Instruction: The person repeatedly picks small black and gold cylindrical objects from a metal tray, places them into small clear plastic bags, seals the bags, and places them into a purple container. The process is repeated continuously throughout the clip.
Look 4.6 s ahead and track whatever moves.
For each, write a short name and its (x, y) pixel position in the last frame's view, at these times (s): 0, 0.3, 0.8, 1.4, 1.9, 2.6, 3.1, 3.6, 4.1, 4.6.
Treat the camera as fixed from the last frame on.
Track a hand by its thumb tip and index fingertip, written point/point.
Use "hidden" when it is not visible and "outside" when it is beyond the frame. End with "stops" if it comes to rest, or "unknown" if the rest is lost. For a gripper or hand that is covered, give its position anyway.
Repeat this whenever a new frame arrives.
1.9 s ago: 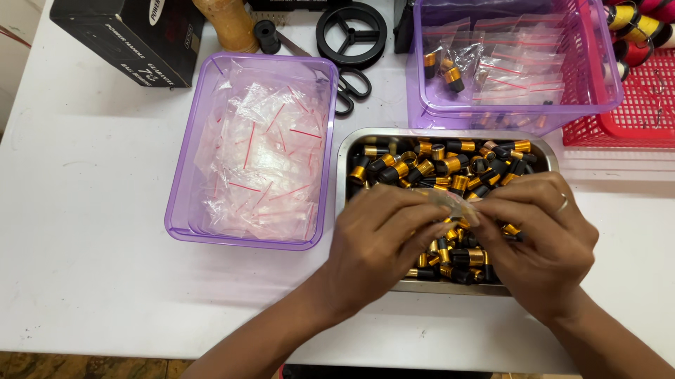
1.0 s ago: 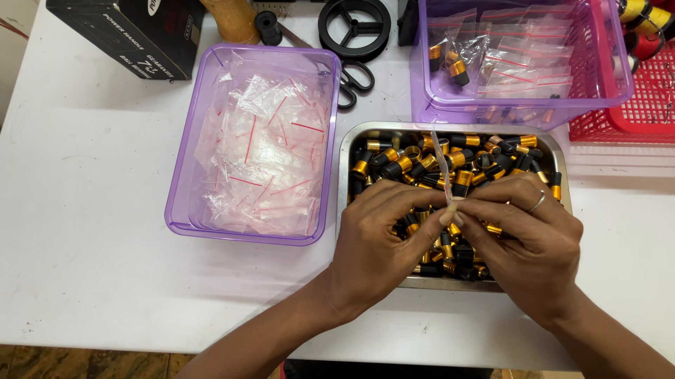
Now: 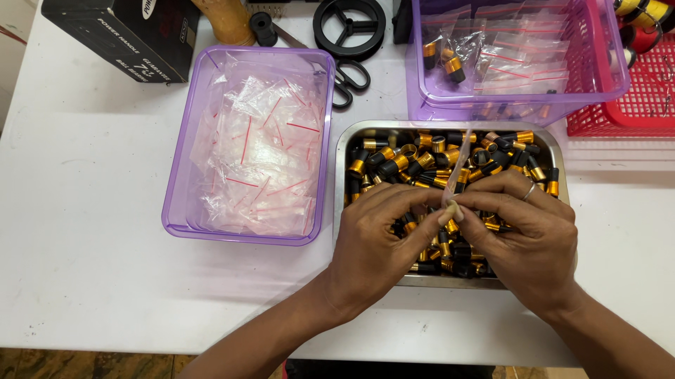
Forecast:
small clear zip bag: (459, 168) (468, 170) (426, 182) (416, 181) (446, 205) (451, 227) (452, 231) (457, 226) (444, 218) (429, 213)
left hand: (448, 210)/(444, 198) (440, 206)/(445, 198) (445, 211)/(443, 208) (443, 213)/(441, 201) (445, 214)/(444, 204) (459, 226)/(464, 190) (475, 241)/(468, 199) (473, 239)/(477, 206) (465, 230)/(459, 189) (459, 233)/(450, 183)
right hand: (454, 202)/(453, 195) (453, 201)/(453, 201) (454, 206)/(452, 196) (447, 206)/(446, 202) (452, 207)/(448, 194) (465, 205)/(463, 202) (470, 209)/(465, 206) (466, 229)/(472, 203) (470, 223)/(478, 212) (462, 251)/(441, 217)

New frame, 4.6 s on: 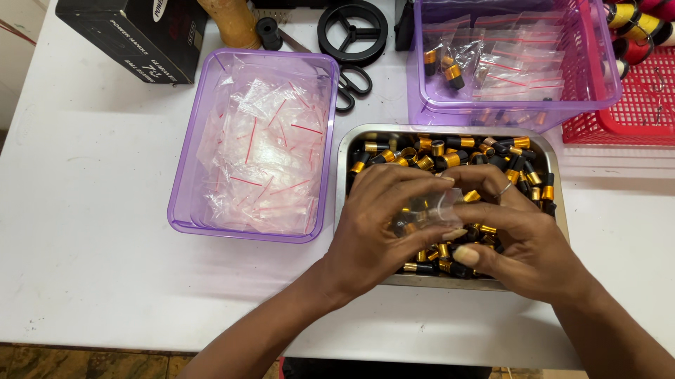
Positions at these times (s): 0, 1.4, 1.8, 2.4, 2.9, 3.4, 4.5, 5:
small clear zip bag: (427, 213) (434, 222) (427, 220) (402, 172) (392, 185) (390, 173) (415, 180) (432, 199)
black and gold cylindrical cap: hidden hidden hidden hidden hidden hidden (471, 165) (475, 182)
left hand: (456, 232)/(448, 184) (460, 245)/(468, 200) (457, 244)/(464, 203) (390, 183)/(422, 146) (379, 207)/(401, 153) (384, 190)/(396, 145) (437, 203)/(420, 147) (452, 229)/(441, 164)
right hand: (459, 250)/(439, 217) (461, 256)/(446, 234) (541, 252)/(446, 221) (526, 155)/(522, 151) (516, 210)/(511, 196) (472, 259)/(466, 241) (476, 184)/(458, 152) (482, 203)/(478, 163)

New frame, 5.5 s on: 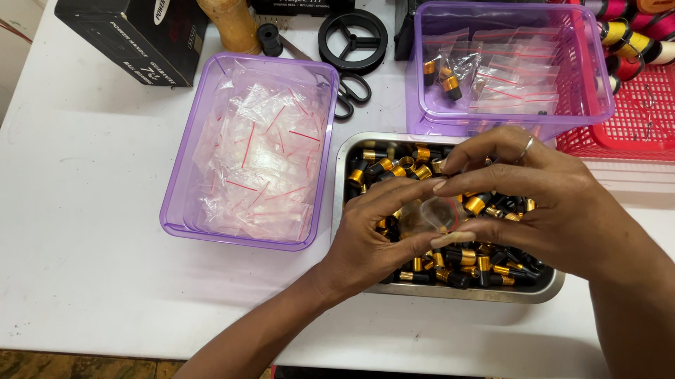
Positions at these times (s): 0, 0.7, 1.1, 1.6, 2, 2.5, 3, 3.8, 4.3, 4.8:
small clear zip bag: (435, 215) (435, 207) (465, 192) (450, 198) (428, 201) (425, 205) (427, 209) (429, 214) stops
black and gold cylindrical cap: (432, 217) (432, 215) (461, 215) (451, 207) (426, 208) (426, 211) (429, 215) (436, 223) stops
left hand: (444, 234)/(439, 183) (430, 218)/(422, 157) (437, 213)/(439, 213) (426, 210)/(431, 190) (413, 195)/(412, 195) (418, 196)/(416, 195) (420, 198)/(419, 198) (411, 193)/(411, 192) (413, 195)/(412, 189) (414, 196)/(412, 197)
right hand: (458, 230)/(442, 189) (471, 208)/(461, 202) (500, 164)/(494, 157) (484, 183)/(472, 171) (462, 204)/(461, 174) (450, 197)/(450, 191) (445, 194)/(446, 189) (438, 198)/(446, 198) (433, 199)/(440, 197) (430, 203)/(430, 196)

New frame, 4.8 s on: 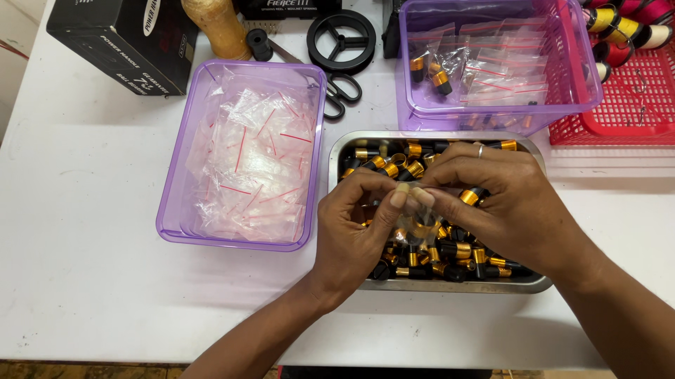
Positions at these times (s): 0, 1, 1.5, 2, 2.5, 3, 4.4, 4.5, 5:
black and gold cylindrical cap: (422, 219) (416, 220) (415, 222) (415, 223) (414, 222) (411, 218) (408, 209) (405, 209) (409, 214)
left hand: (401, 193)/(400, 193) (402, 196)/(396, 204) (405, 200)/(401, 203) (400, 199)/(396, 199) (398, 196)/(393, 199) (390, 192)/(386, 194) (396, 187)/(395, 192) stops
right hand: (418, 199)/(418, 192) (417, 205)/(411, 199) (421, 210)/(417, 186) (428, 211)/(431, 194) (431, 230)/(432, 201) (416, 252)/(414, 202) (465, 223)/(483, 223) (473, 228)/(486, 225) (483, 189)/(467, 166)

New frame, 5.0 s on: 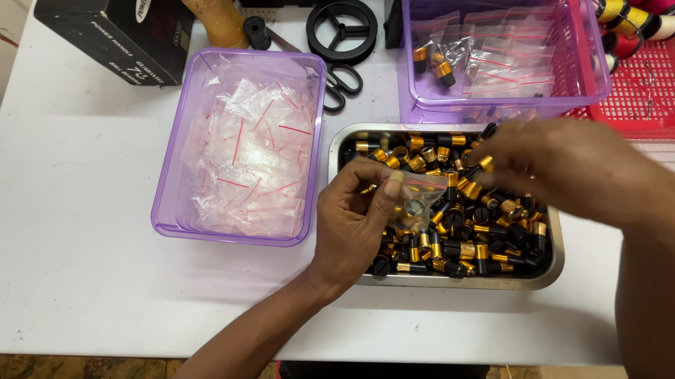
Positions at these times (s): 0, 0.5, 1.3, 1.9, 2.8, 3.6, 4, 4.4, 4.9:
small clear zip bag: (417, 201) (424, 201) (432, 213) (446, 40) (433, 73) (428, 66) stops
black and gold cylindrical cap: (413, 208) (418, 211) (433, 221) (444, 53) (423, 71) stops
left hand: (396, 181)/(397, 183) (407, 187)/(405, 188) (426, 206)/(426, 203) (403, 184)/(417, 185) (415, 191)/(426, 196) (284, 150)/(284, 149) (255, 211)/(284, 176) (273, 186)/(247, 199) (253, 182)/(245, 190)
right hand: (487, 183)/(470, 159) (489, 163)/(473, 151) (446, 218)/(442, 204) (459, 17)/(463, 23) (429, 62)/(421, 59) (475, 187)/(471, 174) (470, 193)/(464, 182) stops

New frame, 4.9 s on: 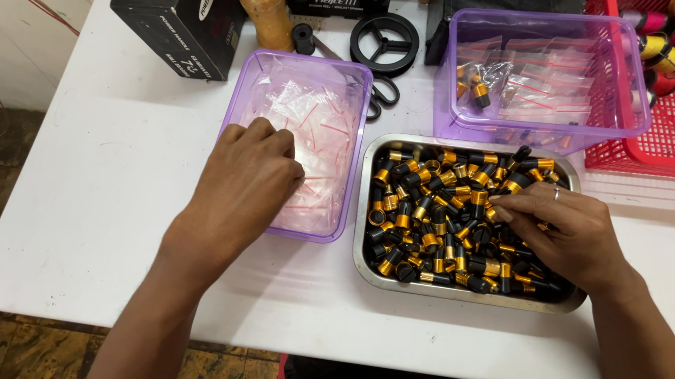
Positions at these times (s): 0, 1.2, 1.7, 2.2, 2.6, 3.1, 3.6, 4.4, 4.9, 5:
small clear zip bag: hidden (504, 189) (517, 203) (483, 212) (490, 219) (483, 215) (483, 221) (483, 220) (484, 220) (471, 213)
left hand: (291, 179)/(282, 186) (493, 209)/(489, 169) (488, 223)/(487, 190) (476, 206)/(469, 212) (483, 218)/(489, 205) (475, 204)/(473, 199) (481, 210)/(479, 205) (479, 206)/(476, 205) (486, 218)/(484, 196) (485, 218)/(473, 195)
right hand: (499, 213)/(495, 202) (503, 224)/(520, 173) (506, 210)/(493, 206) (491, 227)/(484, 210) (513, 210)/(521, 197) (513, 210)/(521, 204) (503, 223)/(506, 213) (490, 224)/(498, 211) (489, 221)/(500, 216) (493, 216)/(508, 214)

